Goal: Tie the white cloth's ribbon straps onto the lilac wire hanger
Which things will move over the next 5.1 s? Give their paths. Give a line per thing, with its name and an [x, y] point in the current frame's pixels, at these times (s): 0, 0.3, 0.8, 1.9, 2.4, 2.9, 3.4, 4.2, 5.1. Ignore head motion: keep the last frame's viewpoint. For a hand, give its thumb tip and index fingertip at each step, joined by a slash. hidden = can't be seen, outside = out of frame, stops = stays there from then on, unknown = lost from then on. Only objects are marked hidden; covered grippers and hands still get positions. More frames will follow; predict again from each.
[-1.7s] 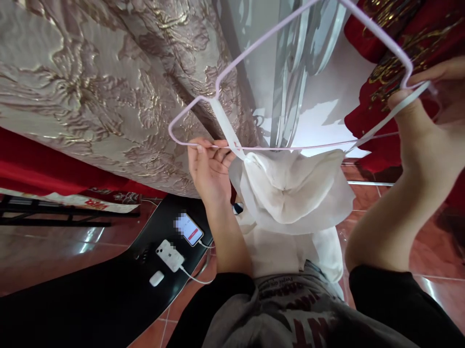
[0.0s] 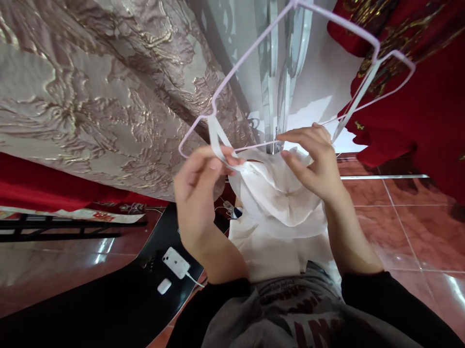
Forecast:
lilac wire hanger: [298, 85] [288, 90] [282, 94] [296, 90] [298, 90] [295, 89] [296, 92] [299, 91] [293, 90]
white cloth with ribbon straps: [282, 205] [274, 199] [279, 201] [285, 203] [270, 203] [270, 206] [269, 208] [283, 208] [276, 206]
left hand: [214, 153]/[229, 150] [170, 153]/[150, 135] [210, 149]/[221, 150] [216, 149]/[225, 151] [188, 170]/[181, 160] [203, 126]/[206, 118] [192, 150]/[209, 163] [183, 141]/[203, 161] [137, 135]/[176, 121]
right hand: [283, 153]/[277, 142] [280, 159]/[272, 147] [338, 135]/[357, 110] [444, 131]/[439, 120] [286, 153]/[282, 152] [278, 166]/[279, 160] [284, 161]/[287, 150] [377, 92]/[392, 67] [275, 163]/[266, 147]

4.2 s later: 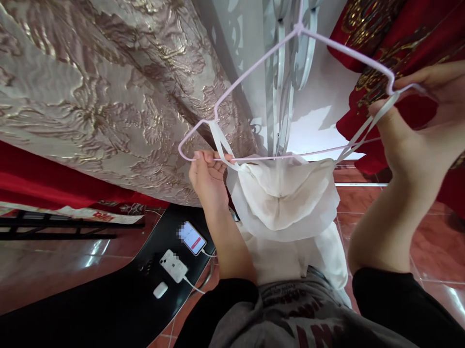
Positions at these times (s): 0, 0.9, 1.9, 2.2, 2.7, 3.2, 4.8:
lilac wire hanger: [302, 104] [296, 102] [284, 106] [287, 106] [290, 106] stops
white cloth with ribbon straps: [285, 211] [280, 207] [276, 208] [278, 208] [285, 208] [274, 208] hidden
left hand: [193, 146]/[209, 165] [160, 140]/[191, 128] [209, 154]/[217, 157] [209, 154]/[217, 158] [214, 155]/[220, 159] [198, 170]/[185, 155] [204, 144]/[214, 156]
right hand: [370, 108]/[383, 87] [277, 168]/[269, 153] [334, 155]/[332, 157] [328, 150]/[338, 129] [443, 141]/[429, 130] [303, 154]/[303, 129] unknown

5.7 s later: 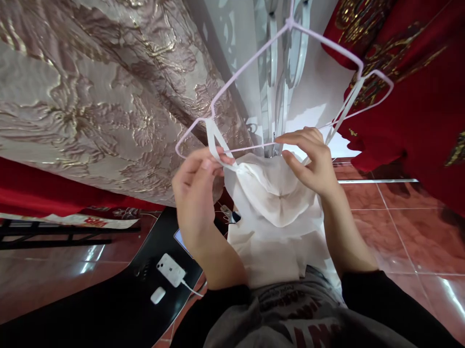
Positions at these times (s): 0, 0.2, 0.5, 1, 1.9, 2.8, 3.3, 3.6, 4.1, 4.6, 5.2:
lilac wire hanger: [287, 97] [286, 100] [282, 101] [277, 106] [282, 106] [290, 104] [290, 105] [290, 105] [293, 106] [296, 104] [297, 96]
white cloth with ribbon straps: [278, 208] [275, 205] [268, 206] [278, 209] [287, 206] [263, 211] [268, 211] [271, 210] [281, 210] [279, 211] [277, 212]
left hand: [207, 154]/[218, 152] [116, 140]/[159, 123] [188, 158]/[195, 149] [207, 154]/[216, 158] [213, 154]/[221, 160] [161, 139]/[155, 132] [182, 125]/[184, 130] [199, 153]/[207, 158] [198, 152]/[208, 160] [201, 152]/[209, 161] [217, 160]/[228, 169]
right hand: [284, 153]/[275, 145] [284, 159]/[275, 149] [287, 163]/[278, 157] [351, 130]/[341, 119] [441, 130]/[455, 115] [306, 149]/[309, 122] [316, 155]/[308, 128] [326, 155]/[360, 128] [382, 105]/[383, 92] [365, 106]/[386, 75] [285, 156]/[279, 143]

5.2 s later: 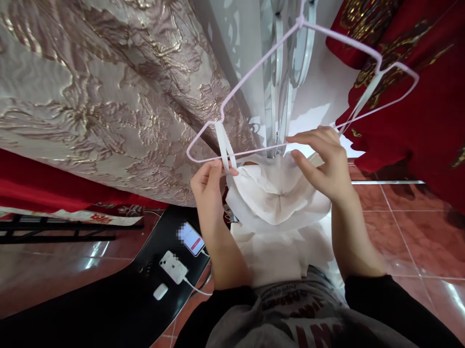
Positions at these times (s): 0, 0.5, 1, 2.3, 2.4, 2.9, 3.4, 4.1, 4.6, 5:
lilac wire hanger: [302, 95] [288, 100] [286, 104] [298, 105] [306, 102] [297, 104] [294, 105] [295, 107] [294, 106] [288, 97]
white cloth with ribbon straps: [280, 211] [282, 210] [269, 208] [289, 207] [285, 208] [269, 208] [267, 211] [291, 204] [282, 210] [282, 204]
left hand: [220, 158]/[231, 167] [196, 143]/[219, 142] [198, 157]/[209, 152] [224, 154]/[226, 160] [230, 154]/[231, 161] [177, 161]/[164, 152] [197, 119]/[207, 123] [187, 144]/[196, 156] [184, 138]/[193, 149] [230, 153]/[226, 150]
right hand: [289, 155]/[282, 142] [283, 166]/[275, 149] [282, 169]/[272, 163] unknown

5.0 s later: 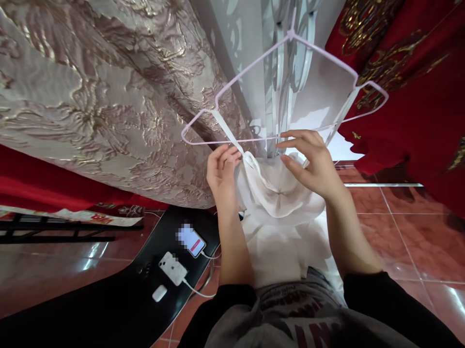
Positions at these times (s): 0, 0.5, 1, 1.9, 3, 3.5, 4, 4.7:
lilac wire hanger: [288, 102] [295, 109] [299, 107] [290, 112] [298, 110] [299, 111] [302, 111] [297, 110]
white cloth with ribbon straps: [282, 205] [284, 208] [287, 207] [284, 211] [284, 208] [287, 209] [289, 212] [267, 211]
left hand: [231, 155]/[228, 152] [242, 161]/[246, 157] [146, 148]/[178, 129] [220, 155]/[224, 157] [223, 156]/[228, 158] [214, 155]/[220, 157] [224, 156]/[227, 157] [177, 140]/[171, 135]
right hand: [282, 158]/[276, 150] [291, 158]/[286, 158] [296, 157]/[292, 157] [349, 132]/[357, 117] [423, 91]/outside [419, 140]/[442, 123] outside [297, 163]/[298, 154]

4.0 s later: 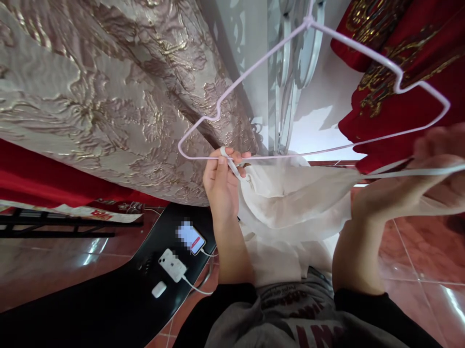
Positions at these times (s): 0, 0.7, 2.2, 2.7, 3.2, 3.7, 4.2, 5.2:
lilac wire hanger: [309, 106] [303, 105] [306, 105] [309, 104] [306, 93] [309, 95] [302, 100] [301, 104]
white cloth with ribbon straps: [292, 211] [270, 210] [288, 210] [290, 210] [288, 208] [284, 211] [287, 207] [282, 208]
left hand: [227, 152]/[229, 153] [178, 135]/[172, 129] [204, 147]/[211, 154] [208, 146]/[213, 154] [226, 152]/[222, 153] [227, 165]/[231, 172] [184, 134]/[177, 107] [214, 153]/[216, 157]
right hand: outside [301, 161]/[303, 151] [386, 104]/[396, 96] [404, 92]/[428, 48] [324, 138]/[322, 118] [292, 153]/[285, 149] [287, 160]/[278, 151] [354, 126]/[355, 123]

